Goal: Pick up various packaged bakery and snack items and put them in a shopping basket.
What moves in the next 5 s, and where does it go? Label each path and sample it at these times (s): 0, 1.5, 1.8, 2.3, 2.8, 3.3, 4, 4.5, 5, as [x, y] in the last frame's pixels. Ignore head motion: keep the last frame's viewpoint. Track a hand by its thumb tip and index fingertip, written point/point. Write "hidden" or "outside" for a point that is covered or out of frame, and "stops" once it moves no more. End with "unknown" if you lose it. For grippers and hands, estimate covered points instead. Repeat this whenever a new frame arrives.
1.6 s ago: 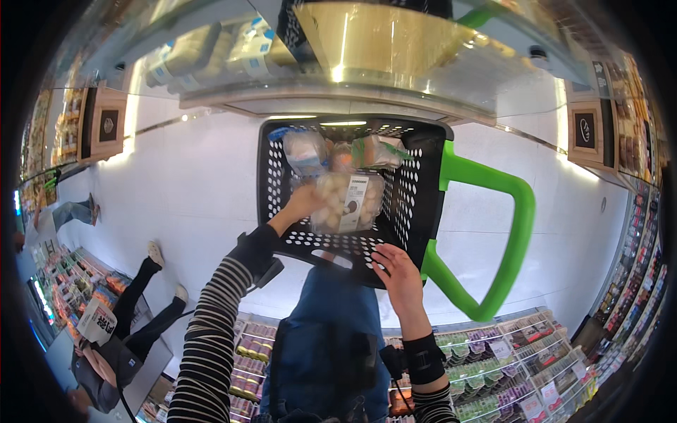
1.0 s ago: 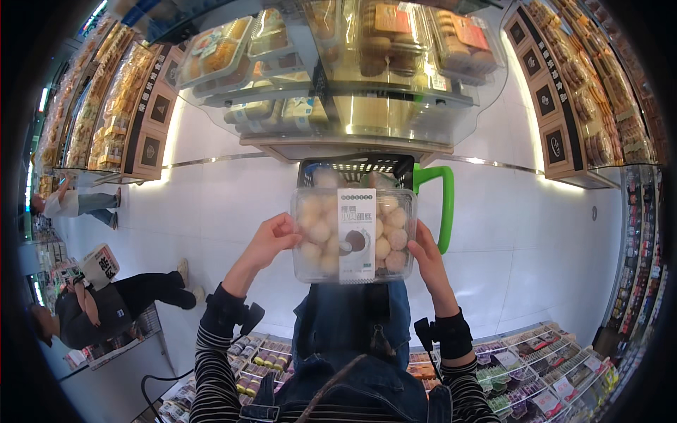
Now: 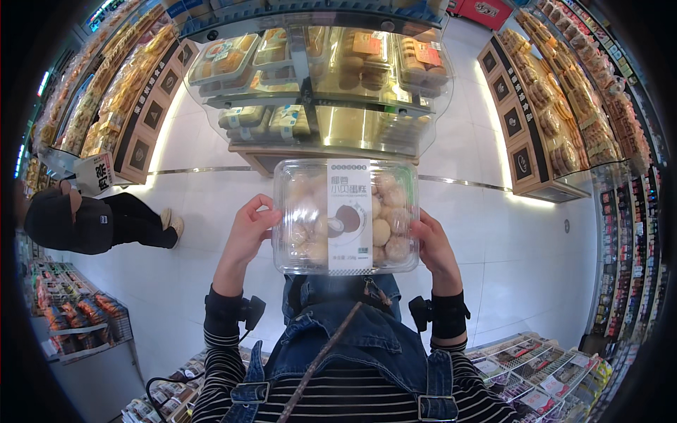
clear box of round coconut cakes with white label: [346, 217] [347, 230] [332, 230] [317, 227] [347, 238] [459, 289] [527, 260] [554, 209] [570, 176]
left hand: [278, 210]/[274, 209] [290, 232]/[297, 210] [276, 230]/[282, 209] [264, 227]/[271, 212] [292, 238]/[299, 220] [423, 278]/[427, 261] [512, 238]/[511, 232] [542, 191]/[538, 183] [559, 163]/[555, 158]
right hand: [411, 219]/[400, 205] [402, 242]/[400, 220] [387, 242]/[383, 223] [371, 242]/[369, 223] [404, 255]/[399, 234] [491, 309]/[486, 293] [542, 285]/[534, 274] [572, 231]/[561, 223] [584, 191]/[576, 185]

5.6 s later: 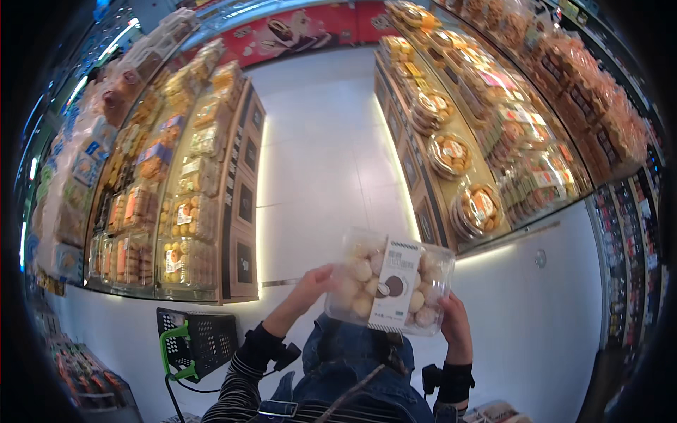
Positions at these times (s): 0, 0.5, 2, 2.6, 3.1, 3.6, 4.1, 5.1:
clear box of round coconut cakes with white label: [391, 282] [401, 191] [400, 87] [327, 69] [280, 74] [266, 54] [247, 55] [219, 55]
left hand: [341, 279]/[348, 265] [353, 180]/[363, 176] [372, 82]/[371, 85] [303, 73]/[302, 76] [259, 82]/[258, 84] [251, 62]/[249, 65] [237, 62]/[234, 67] [217, 59]/[211, 65]
right hand: [444, 295]/[433, 281] [445, 210]/[437, 204] [432, 88]/[426, 96] [355, 60]/[349, 67] [304, 61]/[299, 68] [284, 41]/[280, 49] [262, 42]/[259, 50] [228, 42]/[225, 51]

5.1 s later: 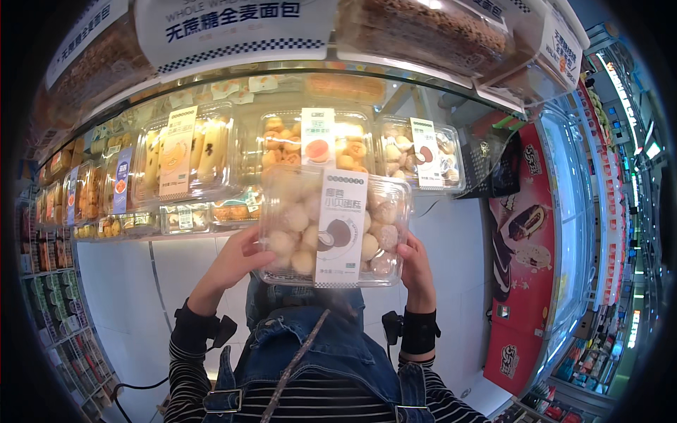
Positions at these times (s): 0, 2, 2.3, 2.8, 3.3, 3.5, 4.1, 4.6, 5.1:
clear box of round coconut cakes with white label: [335, 227] [430, 150] [433, 150] [432, 151] [431, 151] [430, 152] [434, 149] stops
left hand: [274, 256]/[279, 221] [390, 159]/[388, 145] [402, 159]/[394, 144] [390, 166]/[381, 162] [391, 167]/[381, 159] [391, 167]/[380, 162] [337, 205]/[321, 180] [206, 312]/[194, 297] [176, 349]/[169, 336]
right hand: [398, 244]/[386, 219] [450, 204]/[442, 205] [452, 206]/[444, 205] [456, 203]/[450, 194] [438, 202]/[428, 198] [424, 200]/[413, 198] [375, 207]/[365, 210] [289, 249]/[283, 252] [216, 294]/[214, 295]

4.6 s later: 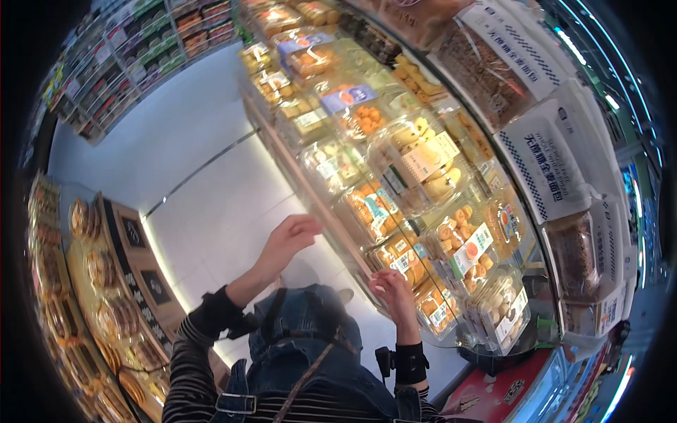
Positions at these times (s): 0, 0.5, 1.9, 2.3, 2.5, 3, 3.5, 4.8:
left hand: [311, 236]/[314, 218] [232, 214]/[237, 201] [195, 84]/[200, 83] [200, 66]/[207, 66] [207, 65]/[214, 65] [218, 62]/[226, 63] unknown
right hand: [390, 274]/[381, 270] [319, 235]/[311, 233] [245, 85]/[241, 89] [243, 82]/[240, 85] [263, 93]/[260, 95] [326, 92]/[331, 97] [324, 93]/[332, 97] [315, 91]/[329, 96]

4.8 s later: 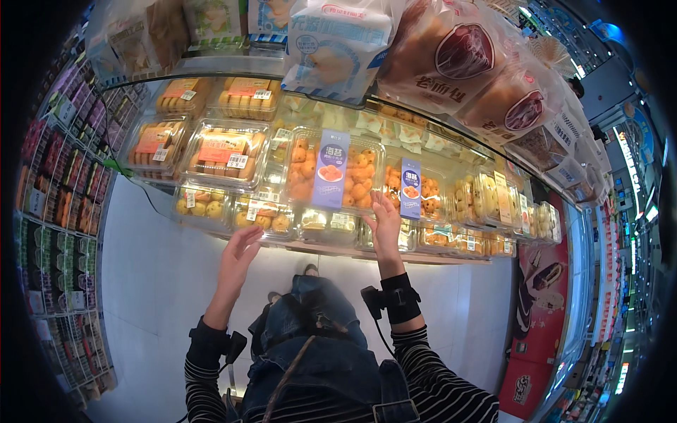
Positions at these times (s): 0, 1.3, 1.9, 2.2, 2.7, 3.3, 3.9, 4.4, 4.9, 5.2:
left hand: [255, 240]/[255, 224] [285, 188]/[279, 173] [285, 186]/[282, 172] [285, 186]/[279, 173] [254, 245]/[249, 230] [190, 295]/[188, 282] [140, 304]/[142, 295] [98, 263]/[99, 256] [77, 216]/[82, 212] [61, 201]/[65, 198]
right hand: [377, 201]/[378, 189] [377, 197]/[377, 187] [377, 196]/[378, 187] [378, 197]/[377, 189] [381, 199]/[385, 191] [313, 231]/[316, 219] [199, 241]/[197, 235] [140, 224]/[139, 222] [111, 202]/[113, 201] [84, 183]/[85, 186]

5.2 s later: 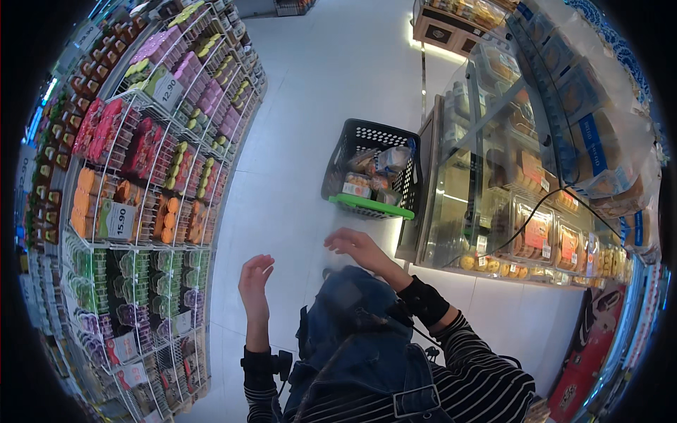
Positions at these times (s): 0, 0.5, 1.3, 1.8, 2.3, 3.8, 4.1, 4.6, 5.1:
brown bread in a clear plastic bag: [362, 161] [362, 161] [362, 161] [362, 161] [362, 161] [360, 163] [358, 163] [360, 161] [369, 140]
left hand: [259, 264]/[262, 255] [225, 180]/[231, 177] [268, 80]/[273, 82] [304, 70]/[308, 75] [340, 72]/[342, 78] [368, 117]/[368, 122] [366, 117]/[365, 122] [363, 116]/[362, 121] [366, 102]/[368, 107]
right hand: [335, 241]/[328, 241] [289, 174]/[287, 174] [311, 124]/[309, 125] [320, 134]/[318, 135] [344, 145]/[340, 145] [351, 167]/[354, 174] [351, 167]/[352, 171] [349, 160]/[350, 160] [359, 142]/[357, 146]

